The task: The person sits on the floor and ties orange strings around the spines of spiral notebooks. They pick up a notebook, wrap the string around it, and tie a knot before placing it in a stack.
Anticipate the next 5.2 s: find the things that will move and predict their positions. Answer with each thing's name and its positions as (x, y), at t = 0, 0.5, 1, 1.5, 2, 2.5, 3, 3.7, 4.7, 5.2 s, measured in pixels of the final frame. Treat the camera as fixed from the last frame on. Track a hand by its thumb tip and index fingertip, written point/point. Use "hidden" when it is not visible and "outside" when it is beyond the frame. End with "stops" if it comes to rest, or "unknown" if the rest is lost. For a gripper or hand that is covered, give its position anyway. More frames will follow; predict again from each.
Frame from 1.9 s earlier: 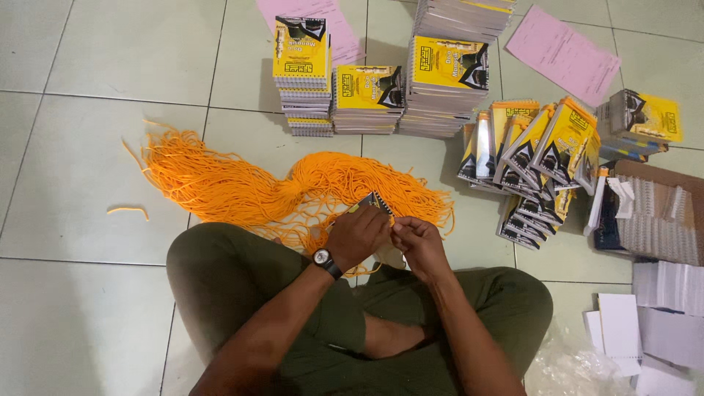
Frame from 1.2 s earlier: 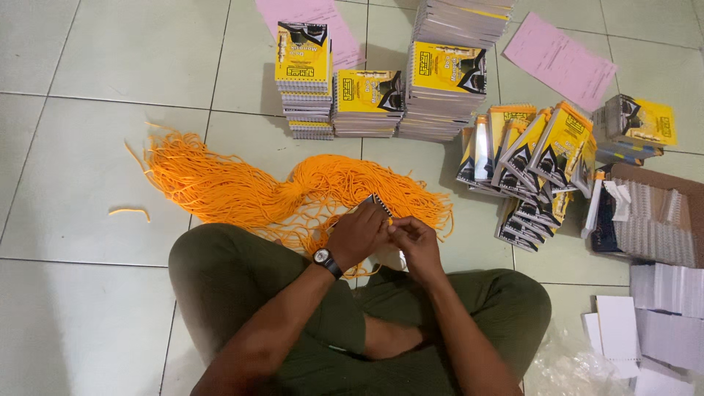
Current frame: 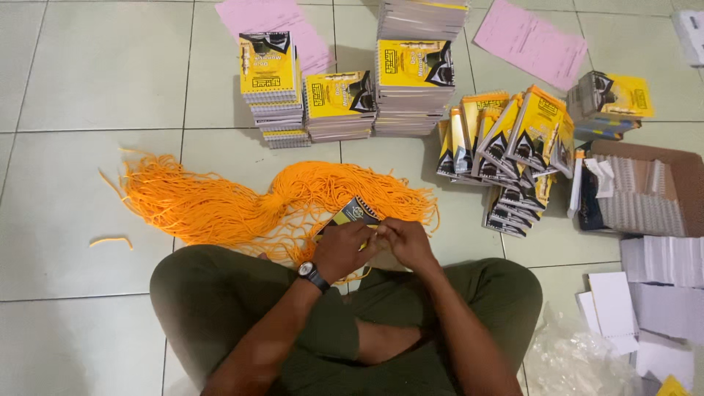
spiral notebook with yellow front and blue-black back: (352, 218) (353, 235) (271, 200) (273, 208) (288, 232) (303, 246) (313, 256) (318, 291) (348, 305) (357, 324)
orange string: (375, 229) (400, 219) (369, 208) (363, 216) (374, 227) (382, 234) (381, 238) (393, 262) (384, 278) (357, 263)
left hand: (378, 238)/(373, 236) (354, 218)/(342, 201) (274, 174)/(281, 160) (264, 174)/(265, 138) (284, 205)/(293, 173) (297, 226)/(301, 192) (314, 235)/(310, 209) (322, 283)/(332, 248) (358, 269)/(364, 258) (372, 287)/(366, 286)
right hand: (381, 226)/(377, 234) (448, 185)/(437, 184) (410, 228)/(410, 231) (401, 234)/(397, 239) (402, 238)/(400, 246) (401, 237)/(396, 249) (400, 239)/(398, 252) (402, 237)/(406, 249) (412, 225)/(409, 228) (351, 264)/(350, 256)

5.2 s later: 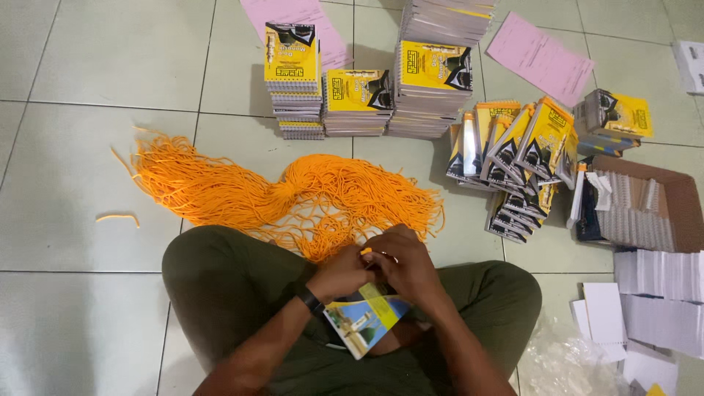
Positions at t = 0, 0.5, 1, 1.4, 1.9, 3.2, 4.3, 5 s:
spiral notebook with yellow front and blue-black back: (365, 311) (378, 302) (383, 290) (382, 293) (381, 290) (377, 294) (376, 289) (386, 254)
orange string: (368, 253) (391, 255) (382, 252) (381, 256) (376, 256) (386, 258) (384, 261) (382, 220)
left hand: (380, 278)/(374, 277) (388, 264)/(389, 250) (379, 258)/(374, 244) (377, 255)/(374, 249) (374, 256)/(369, 250) (383, 253)/(385, 256) (373, 261)/(387, 261) (367, 227)/(373, 222)
right hand: (365, 253)/(364, 245) (392, 259)/(391, 257) (393, 253)/(392, 247) (388, 257)/(391, 254) (392, 258)/(388, 256) (402, 256)/(395, 266) (383, 269)/(381, 271) (397, 262)/(408, 245)

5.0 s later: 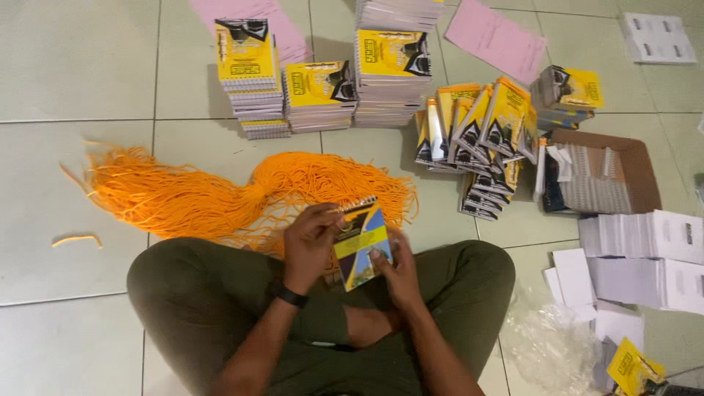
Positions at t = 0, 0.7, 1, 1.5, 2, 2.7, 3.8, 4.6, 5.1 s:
spiral notebook with yellow front and blue-black back: (361, 244) (513, 120) stops
yellow spiral notebook: (319, 84) (319, 84) (319, 84) (319, 84) (319, 84) (319, 84) (322, 86) (344, 223) (343, 228)
orange string: (353, 211) (517, 91) (522, 96) (522, 96) (522, 96) hidden hidden hidden hidden
orange string: hidden hidden hidden (330, 218) (332, 220) (426, 217) (439, 209) (449, 215) (439, 211)
left hand: (338, 220)/(343, 214) (306, 216)/(302, 199) (303, 220)/(301, 209) (315, 239)/(313, 228) (324, 217)/(330, 215) (285, 182)/(278, 191) (309, 90)/(286, 121) (325, 199)/(320, 189) (335, 203)/(340, 190)
right hand: (372, 252)/(382, 233) (492, 141)/(504, 127) (397, 198)/(398, 180) (353, 210)/(351, 204) (343, 223)/(341, 218) (496, 207)/(513, 204) (375, 207)/(373, 207) (411, 189)/(409, 186) (393, 197)/(389, 199)

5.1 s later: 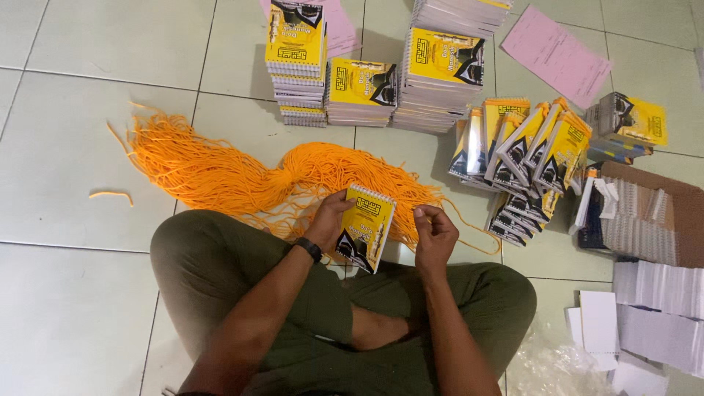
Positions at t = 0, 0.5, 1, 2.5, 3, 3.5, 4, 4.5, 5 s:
yellow spiral notebook: (363, 229) (362, 227) (366, 229) (369, 233) (369, 233) (358, 237) (354, 243) stops
orange string: (468, 229) (468, 229) (468, 228) (466, 227) (468, 227) (466, 228) (394, 220) (278, 150) (389, 214)
left hand: (359, 202)/(367, 189) (354, 197)/(361, 184) (350, 200)/(356, 189) (363, 208)/(359, 195) (375, 206)/(376, 185) (345, 198)/(349, 180) (324, 175)/(327, 175) (171, 63)/(176, 67) (379, 207)/(381, 203)
right hand: (421, 206)/(416, 207) (418, 212)/(417, 215) (414, 217)/(413, 219) (371, 229)/(405, 192) (396, 214)/(401, 196) (383, 215)/(380, 202) (373, 221)/(372, 204) (443, 225)/(438, 214) (399, 205)/(401, 204)

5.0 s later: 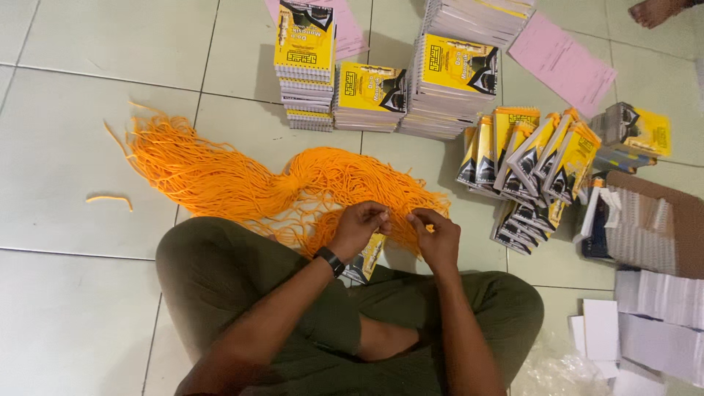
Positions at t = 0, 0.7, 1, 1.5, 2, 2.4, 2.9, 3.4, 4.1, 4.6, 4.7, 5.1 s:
orange string: (398, 223) (376, 220) (386, 225) (385, 225) (384, 228) (385, 226) (385, 227) (389, 227) (390, 225) (388, 230) (387, 229) (395, 224)
left hand: (388, 216)/(390, 211) (376, 199)/(378, 196) (385, 221)/(386, 220) (381, 212)/(387, 214) (386, 215)/(388, 215) (385, 214)/(388, 212) (388, 215)/(392, 215) (390, 229)/(394, 232) (385, 218)/(390, 218) (391, 227)/(387, 226) (387, 224)/(386, 222) (391, 222)/(396, 215)
right hand: (408, 215)/(411, 213) (461, 221)/(471, 212) (390, 229)/(392, 209) (385, 227)/(388, 210) (400, 216)/(398, 215) (391, 221)/(390, 225) (390, 233)/(392, 232) (391, 231)/(389, 221) (398, 221)/(396, 221) (393, 223)/(386, 226) (395, 222)/(389, 225) (398, 220)/(398, 219)

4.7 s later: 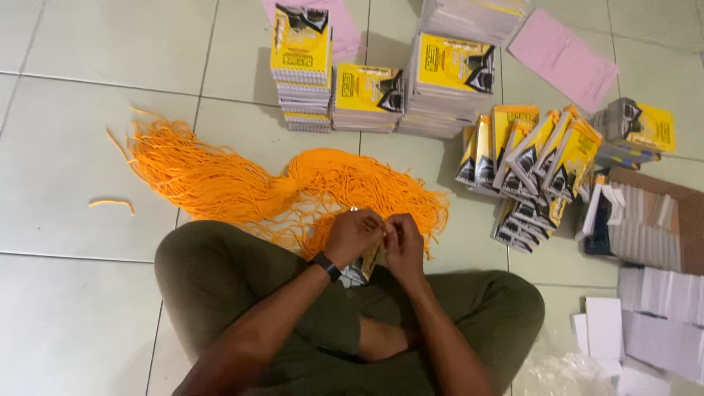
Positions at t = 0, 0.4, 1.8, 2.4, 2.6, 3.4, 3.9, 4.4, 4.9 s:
yellow spiral notebook: (361, 255) (361, 255) (361, 255) (361, 255) (361, 255) (358, 242) (362, 225) (268, 212) (239, 185)
orange string: (384, 231) (391, 226) (384, 230) (386, 229) (388, 233) (453, 232) (396, 224) (368, 221) (371, 196)
left hand: (384, 225)/(383, 224) (387, 224)/(392, 217) (380, 225)/(376, 220) (380, 233)/(388, 216) (380, 234)/(384, 227) (367, 226)/(349, 205) (369, 216)/(385, 190) (270, 178)/(275, 160) (235, 145)/(240, 123)
right hand: (391, 223)/(386, 227) (394, 221)/(394, 220) (387, 227)/(385, 228) (391, 229)/(387, 229) (391, 231)/(386, 233) (510, 214)/(498, 220) (396, 221)/(386, 231) (394, 245)/(400, 252) (426, 234)/(423, 237)

